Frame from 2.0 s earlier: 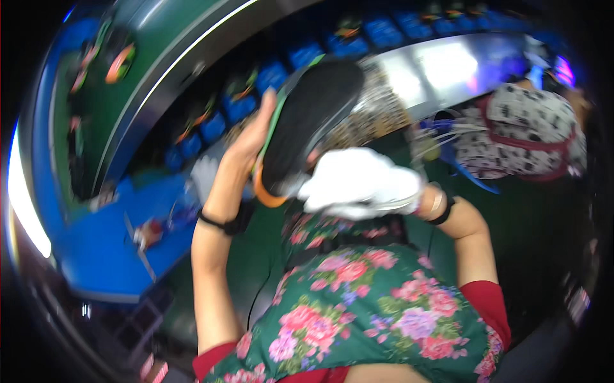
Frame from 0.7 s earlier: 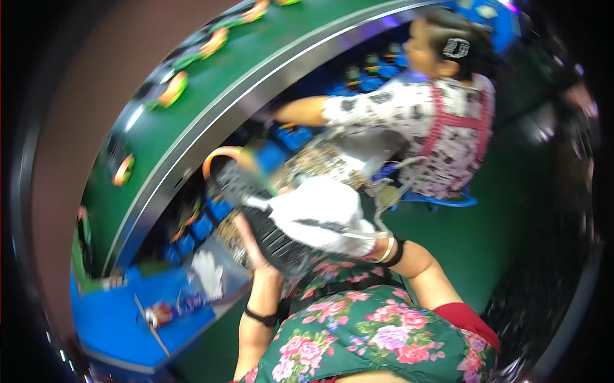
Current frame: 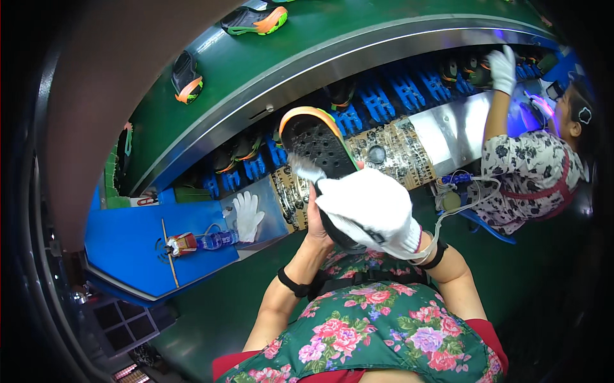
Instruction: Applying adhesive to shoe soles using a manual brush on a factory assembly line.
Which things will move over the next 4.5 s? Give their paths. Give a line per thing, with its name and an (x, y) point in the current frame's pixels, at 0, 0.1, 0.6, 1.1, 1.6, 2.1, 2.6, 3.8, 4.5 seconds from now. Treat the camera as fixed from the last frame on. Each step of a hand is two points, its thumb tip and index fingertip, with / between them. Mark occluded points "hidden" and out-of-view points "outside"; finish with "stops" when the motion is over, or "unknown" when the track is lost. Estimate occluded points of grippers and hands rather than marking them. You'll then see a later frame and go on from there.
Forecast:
glue brush with feed tube: (336, 196) (341, 183) (322, 198) (330, 195) (333, 217) (332, 212) (333, 237) (361, 179) (361, 171)
black sole with orange-green trim: (324, 172) (316, 174) (286, 153) (273, 152) (270, 152) (296, 147) (316, 154) hidden hidden
black sole with orange-green trim: (186, 77) (186, 77) (186, 77) (186, 77) (186, 77) (186, 77) hidden hidden (234, 183)
left hand: (308, 179)/(351, 165) (296, 178)/(339, 155) (268, 165)/(317, 136) (258, 162)/(302, 126) (245, 162)/(295, 124) (250, 157)/(319, 136) (274, 148)/(324, 139) (153, 123)/(163, 108) (241, 181)/(252, 174)
right hand: (343, 209)/(330, 191) (347, 200)/(339, 189) (329, 219)/(315, 207) (336, 216)/(330, 201) (334, 228)/(329, 219) (337, 228)/(322, 224) (343, 246)/(328, 242) (367, 178)/(362, 170) (372, 168)/(366, 158)

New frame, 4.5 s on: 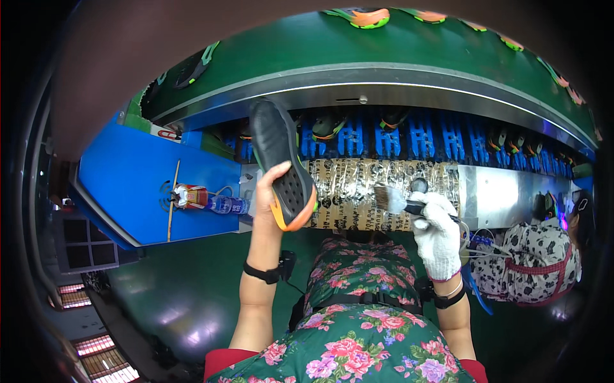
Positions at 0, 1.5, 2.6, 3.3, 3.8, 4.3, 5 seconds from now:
glue brush with feed tube: (417, 208) (413, 200) (398, 239) (408, 236) stops
black sole with orange-green trim: (282, 165) (371, 197) (375, 177) (367, 167) (369, 164) (369, 161) (371, 159)
left hand: (283, 164)/(297, 161) (326, 191)/(372, 179) (326, 172)/(392, 194) (293, 173)/(383, 167) (293, 173)/(386, 158) stops
right hand: (430, 209)/(427, 197) (398, 236)/(400, 215) (395, 248)/(399, 236) (406, 245)/(411, 236) (406, 253)/(412, 241) (407, 247)/(412, 240) (411, 250)/(416, 242)

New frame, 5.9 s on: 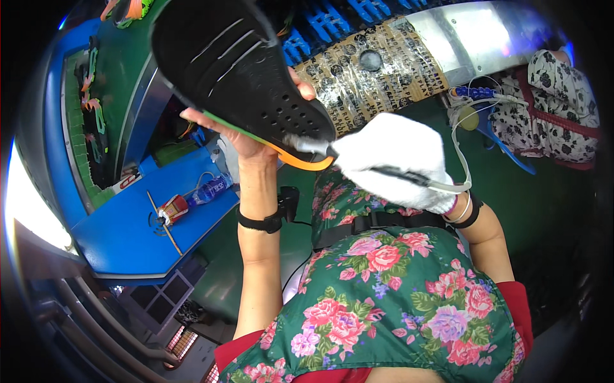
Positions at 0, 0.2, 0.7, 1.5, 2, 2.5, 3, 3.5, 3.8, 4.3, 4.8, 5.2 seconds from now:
glue brush with feed tube: (353, 161) (357, 179) (350, 185) (367, 101) (379, 120) (314, 119) (322, 111) (320, 145) (329, 148) (348, 174) (336, 150) (340, 160)
black sole with orange-green trim: (245, 81) (274, 85) (323, 90) (318, 98) (311, 92) (318, 94) (285, 92) (247, 75) (233, 77) (251, 69) (289, 69) (286, 72)
left hand: (173, 132)/(267, 52) (178, 122)/(289, 55) (260, 69)/(333, 75) (287, 99)/(319, 84) (255, 115)/(284, 102) (286, 110)/(343, 85) (255, 108)/(322, 67) (222, 102)/(284, 43) (214, 97)/(245, 40) (211, 96)/(279, 32) (229, 76)/(308, 49) (240, 73)/(304, 48)
right hand: (359, 170)/(355, 160) (357, 185)/(351, 175) (359, 205)/(340, 202) (354, 115)/(348, 100) (375, 141)/(368, 122) (331, 149)/(297, 128) (328, 151)/(309, 131) (323, 164)/(303, 142) (331, 161)/(320, 147) (347, 193)/(337, 182) (346, 176)/(325, 169) (346, 173)/(338, 165)

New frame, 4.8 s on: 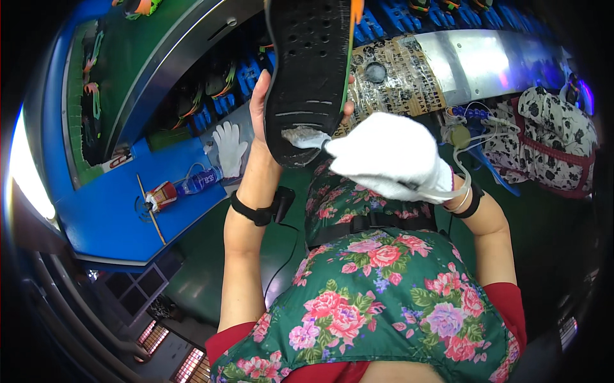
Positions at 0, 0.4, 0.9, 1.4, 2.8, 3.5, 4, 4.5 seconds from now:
glue brush with feed tube: (345, 153) (348, 163) (343, 160) (398, 115) (343, 112) (334, 118) (340, 118) (333, 104)
black sole with orange-green trim: (307, 72) (304, 74) (297, 90) (181, 125) (92, 87) (88, 55) (90, 53) hidden
black sole with orange-green trim: (140, 7) (140, 7) (140, 7) (140, 7) (140, 7) (140, 7) (140, 7) (117, 32)
left hand: (249, 69)/(328, 56) (259, 69)/(325, 55) (258, 92)/(315, 75) (160, 155)/(194, 108) (93, 92)/(85, 92) (97, 68)/(100, 71) (102, 58)/(97, 49) (125, 39)/(124, 38)
right hand: (350, 179)/(334, 170) (353, 176)/(347, 168) (337, 173)/(323, 163) (410, 114)/(404, 101) (353, 112)/(351, 102) (343, 122)/(342, 114) (345, 120)/(344, 112) (344, 107)/(339, 97)

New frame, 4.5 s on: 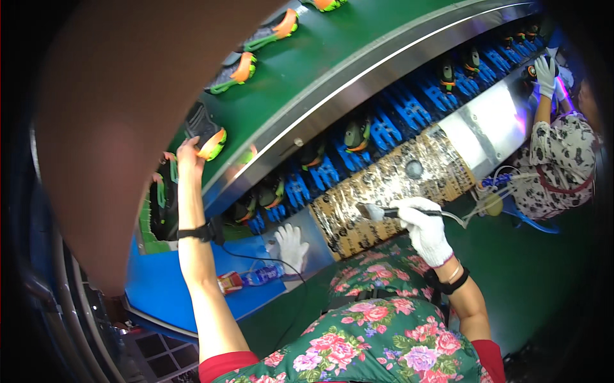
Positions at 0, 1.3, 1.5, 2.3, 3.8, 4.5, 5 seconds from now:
glue brush with feed tube: (395, 212) (437, 214) (433, 208) (426, 238) (403, 242) (397, 253) (403, 245)
black sole with orange-green trim: (204, 132) (402, 219) (415, 221) (411, 240) (364, 211) (353, 201) (344, 192)
left hand: (197, 136)/(193, 133) (358, 213)/(395, 188) (374, 216)/(409, 192) (355, 229)/(397, 203) (313, 216)/(385, 202) (288, 220)/(365, 191) (283, 218)/(349, 182)
right hand: (404, 213)/(399, 204) (437, 221)/(436, 209) (429, 223)/(424, 210) (422, 263)/(420, 252) (401, 266)/(396, 257) (404, 260)/(403, 255) (403, 250)/(402, 241)

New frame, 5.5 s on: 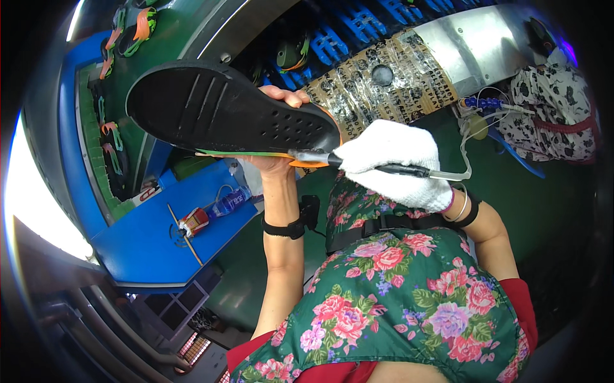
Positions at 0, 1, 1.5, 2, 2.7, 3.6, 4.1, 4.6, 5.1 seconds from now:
glue brush with feed tube: (353, 164) (372, 163) (378, 197) (364, 185) (379, 144) (357, 147) (359, 140) (350, 181) (347, 195)
black sole with orange-green trim: (230, 113) (245, 99) (289, 99) (337, 112) (314, 127) (346, 133) (320, 133) (287, 126) (270, 125)
left hand: (213, 159)/(270, 93) (202, 157)/(284, 85) (214, 126)/(308, 77) (278, 96)/(346, 98) (303, 137)/(324, 119) (319, 139)/(360, 116) (297, 143)/(336, 100) (268, 149)/(316, 95) (257, 141)/(291, 94)
right hand: (354, 172)/(351, 162) (377, 169)/(374, 162) (376, 203)/(369, 196) (377, 206)/(359, 206) (371, 159)/(365, 149) (372, 164)/(350, 148) (362, 167)/(352, 158) (356, 187)/(349, 175) (351, 205)/(342, 204)

